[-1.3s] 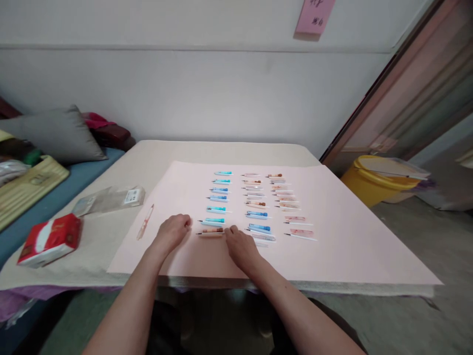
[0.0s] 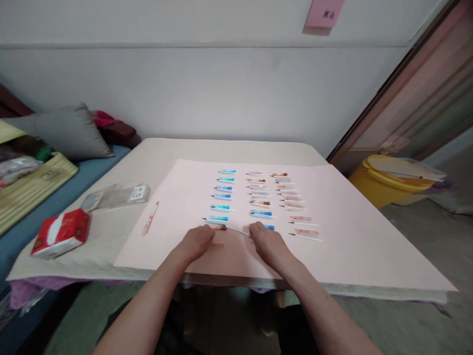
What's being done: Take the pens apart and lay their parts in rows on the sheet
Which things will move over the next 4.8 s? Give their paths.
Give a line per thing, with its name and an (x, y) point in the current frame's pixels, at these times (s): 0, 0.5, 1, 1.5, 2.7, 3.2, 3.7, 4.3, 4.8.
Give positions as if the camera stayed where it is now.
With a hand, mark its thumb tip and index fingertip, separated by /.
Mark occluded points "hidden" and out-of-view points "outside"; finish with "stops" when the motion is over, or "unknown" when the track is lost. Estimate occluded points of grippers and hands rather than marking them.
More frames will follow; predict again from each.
pale peach pen front barrel: (217, 240) (208, 228) (210, 230) (209, 232) (212, 237) (217, 237) (211, 213) stops
thin white ink refill: (238, 231) (238, 234) (235, 234) (235, 236) (235, 241) (233, 241) (230, 227) (227, 224) (224, 226)
left hand: (213, 239)/(211, 243) (197, 230)/(196, 231) (199, 232)/(199, 233) (197, 234)/(199, 235) (199, 236)/(204, 239) (207, 237)/(209, 239) (212, 213)/(210, 209) (215, 212)/(216, 214) (214, 212)/(213, 217)
right hand: (258, 236)/(252, 234) (260, 238)/(253, 238) (256, 238)/(251, 238) (261, 242)/(251, 240) (257, 244)/(249, 242) (250, 243)/(245, 242) (241, 234)/(240, 236) (239, 232)/(237, 234) (237, 233)/(235, 235)

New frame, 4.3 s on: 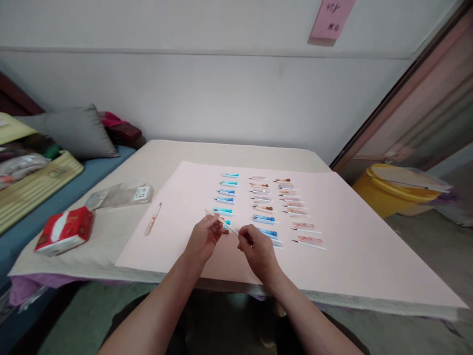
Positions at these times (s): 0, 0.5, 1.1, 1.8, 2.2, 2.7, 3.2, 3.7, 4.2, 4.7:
pale peach pen front barrel: (214, 217) (213, 218) (222, 226) (188, 207) (188, 208) (193, 210) (200, 213) (206, 215) stops
left hand: (219, 215)/(219, 217) (218, 215)/(217, 220) (228, 222)/(227, 228) (191, 205)/(191, 206) (193, 206)/(193, 207) (198, 208)/(198, 210) (207, 210)/(205, 212) (213, 213)/(212, 216) (215, 214)/(214, 217) (215, 214)/(215, 218)
right hand: (243, 236)/(240, 238) (240, 237)/(238, 239) (238, 236)/(236, 238) (231, 237)/(226, 234) (229, 239)/(224, 237) (231, 230)/(229, 232) (236, 231)/(235, 233) (234, 233)/(232, 239) stops

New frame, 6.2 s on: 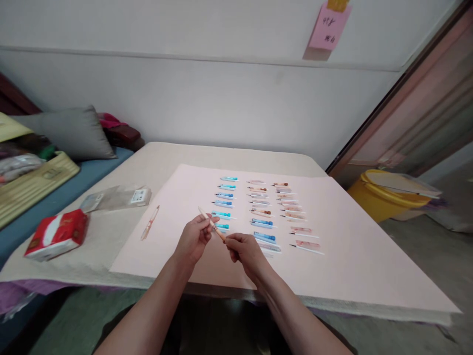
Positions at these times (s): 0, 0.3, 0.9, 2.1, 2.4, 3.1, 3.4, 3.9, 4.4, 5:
left hand: (213, 220)/(212, 217) (211, 217)/(209, 218) (210, 218)/(209, 214) (210, 218)/(208, 212) (210, 216)/(210, 216) (212, 218)/(209, 212) (207, 214)/(204, 210) (210, 215)/(209, 214) (213, 217)/(212, 214) (213, 217)/(214, 216)

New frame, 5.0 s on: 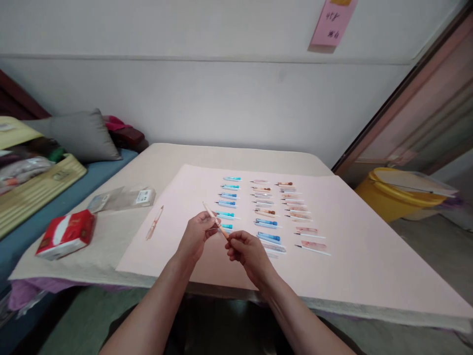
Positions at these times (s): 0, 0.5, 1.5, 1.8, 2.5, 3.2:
pale peach pen front barrel: (211, 215) (210, 216) (211, 214) (178, 213) (163, 212) (163, 211)
left hand: (216, 218)/(217, 216) (214, 217)/(216, 216) (219, 221)/(219, 221) (176, 220)/(177, 219) (159, 218)/(158, 221) (162, 216)/(160, 219)
right hand: (230, 240)/(231, 238) (228, 239)/(228, 239) (223, 241)/(222, 242) (224, 243)/(224, 243) (231, 243)/(229, 245) (239, 235)/(237, 238)

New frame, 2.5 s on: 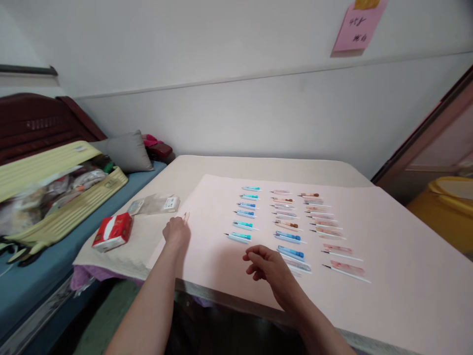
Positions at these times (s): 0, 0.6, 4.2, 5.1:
left hand: (183, 223)/(182, 226) (186, 221)/(184, 224) (235, 221)/(232, 224) (235, 242)/(237, 243)
right hand: (248, 253)/(247, 255) (257, 246)/(254, 249) (276, 241)/(275, 243) (270, 244)/(266, 246)

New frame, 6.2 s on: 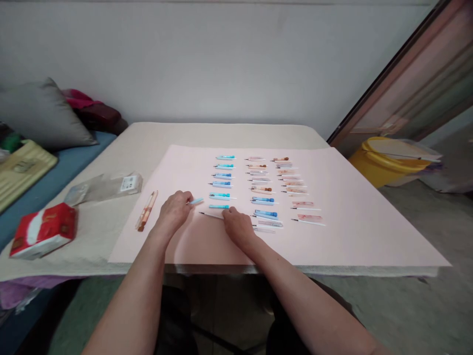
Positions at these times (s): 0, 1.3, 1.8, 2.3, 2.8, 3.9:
pale blue pen front barrel: (195, 202) (208, 206) (209, 197) (221, 202) (223, 205) (188, 193)
thin white ink refill: (215, 217) (233, 207) (232, 203) (233, 208) (232, 210) hidden
left hand: (191, 204)/(191, 204) (207, 209)/(205, 210) (212, 195)/(211, 195) (221, 199)/(222, 199) (224, 202)/(226, 203) (190, 191)/(190, 193)
right hand: (230, 218)/(226, 217) (249, 207)/(244, 212) (247, 207)/(243, 211) (240, 211)/(236, 213) (236, 213)/(234, 214) (227, 212)/(223, 211)

